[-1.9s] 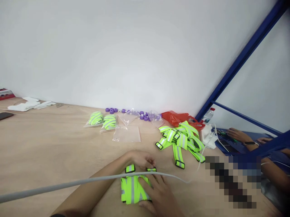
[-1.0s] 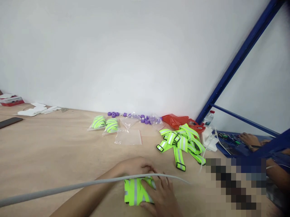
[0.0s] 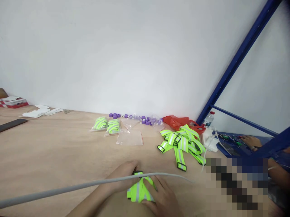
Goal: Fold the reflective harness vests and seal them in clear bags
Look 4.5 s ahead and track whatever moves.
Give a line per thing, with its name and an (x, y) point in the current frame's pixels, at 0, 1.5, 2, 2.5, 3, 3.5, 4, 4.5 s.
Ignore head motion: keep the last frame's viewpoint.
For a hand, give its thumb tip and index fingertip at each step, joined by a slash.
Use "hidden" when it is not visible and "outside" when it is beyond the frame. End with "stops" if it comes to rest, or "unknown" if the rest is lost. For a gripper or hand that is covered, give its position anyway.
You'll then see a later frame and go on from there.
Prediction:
neon reflective harness vest: (141, 189) (140, 192) (139, 190) (139, 189) (138, 188) (152, 173) (143, 178) (141, 180)
left hand: (137, 177)/(136, 174) (131, 202)/(142, 187) (127, 196)/(139, 183) (127, 193)/(139, 178) (127, 194)/(139, 175) (137, 183)/(138, 163) (139, 172)/(144, 166) (134, 173)/(144, 167)
right hand: (141, 201)/(144, 180) (140, 203)/(137, 181) (139, 200)/(137, 179) (135, 199)/(140, 180) (139, 198)/(139, 180) (153, 172)/(150, 166) (144, 182)/(144, 169) (139, 183)/(138, 171)

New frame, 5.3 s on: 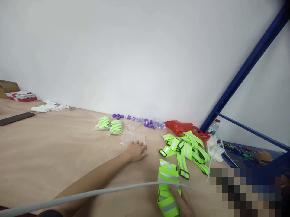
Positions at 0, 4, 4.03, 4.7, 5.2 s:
neon reflective harness vest: (169, 186) (156, 201) (156, 201) (149, 214) (151, 183)
clear zip bag: (133, 140) (121, 164) (121, 163) (128, 174) (125, 169)
left hand: (148, 155)/(147, 149) (131, 199)/(148, 169) (131, 199)/(148, 169) outside/(157, 191) (145, 199)/(153, 167)

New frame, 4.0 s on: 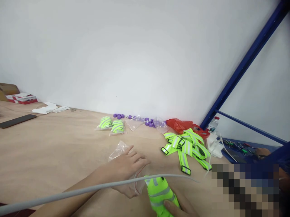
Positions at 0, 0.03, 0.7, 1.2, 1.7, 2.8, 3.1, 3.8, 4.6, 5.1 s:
neon reflective harness vest: (160, 196) (160, 196) (153, 208) (153, 180) (146, 178) (130, 166) (133, 167) (145, 160) (135, 154) (140, 161)
clear zip bag: (125, 162) (125, 161) (131, 171) (128, 167) (128, 170) (130, 166) (132, 168) (145, 160) (135, 153) (140, 161)
left hand: (136, 195)/(151, 166) (136, 195)/(151, 166) (145, 213)/(161, 187) (149, 195)/(155, 164) (150, 193)/(155, 162) (149, 212)/(161, 167) (135, 194)/(152, 174) (134, 157)/(136, 162) (130, 140)/(128, 141) (135, 146)/(134, 143)

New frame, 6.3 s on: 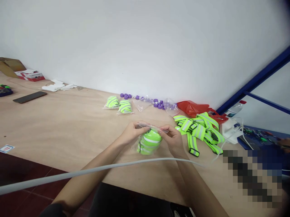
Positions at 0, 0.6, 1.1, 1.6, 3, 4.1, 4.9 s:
neon reflective harness vest: (149, 142) (149, 142) (150, 145) (149, 145) (149, 148) (154, 150) (153, 149)
clear zip bag: (148, 140) (148, 141) (149, 144) (148, 144) (148, 147) (153, 150) (152, 149)
left hand: (151, 128)/(152, 126) (152, 127)/(151, 127) (154, 133)/(153, 132) (154, 132)/(154, 132) (154, 135)/(153, 136) (156, 140)/(157, 142) (156, 138)/(156, 140)
right hand: (157, 130)/(159, 132) (158, 130)/(159, 131) (155, 133)/(156, 135) (155, 133)/(155, 135) (155, 135)/(155, 136) (159, 140)/(158, 141) (157, 138)/(157, 141)

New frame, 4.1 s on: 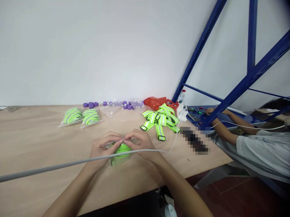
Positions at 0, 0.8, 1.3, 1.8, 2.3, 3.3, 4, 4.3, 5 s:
neon reflective harness vest: (121, 152) (114, 151) (113, 149) (109, 150) (106, 150) (104, 150) (114, 130) (111, 121) (109, 124)
clear zip bag: (121, 152) (113, 151) (112, 149) (108, 149) (105, 148) (103, 148) (114, 130) (111, 121) (109, 124)
left hand: (122, 141)/(124, 142) (121, 139)/(122, 141) (117, 139)/(118, 142) (118, 140)/(119, 141) (116, 141)/(117, 141) (107, 135)/(109, 134) (89, 129)/(91, 132) (105, 132)/(103, 134) (109, 132)/(108, 135)
right hand: (125, 140)/(125, 142) (123, 139)/(124, 142) (128, 139)/(128, 141) (125, 141)/(122, 142) (125, 138)/(123, 142) (126, 131)/(125, 134) (116, 140)/(114, 142) (110, 133)/(109, 135) (102, 118)/(103, 114)

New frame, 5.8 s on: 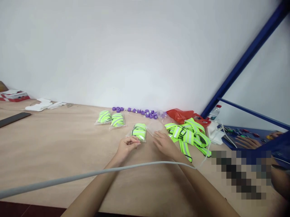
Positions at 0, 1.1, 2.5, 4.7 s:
neon reflective harness vest: (139, 133) (139, 127) (138, 125) (138, 130)
clear zip bag: (139, 133) (139, 128) (138, 125) (138, 130)
neon reflective harness vest: (184, 135) (183, 135) (181, 133) (137, 175)
left hand: (142, 143)/(139, 145) (136, 138)/(141, 134) (141, 133)/(140, 131) outside
right hand: (156, 140)/(153, 135) (183, 139)/(181, 134) (181, 130)/(181, 128) (225, 127)/(224, 128)

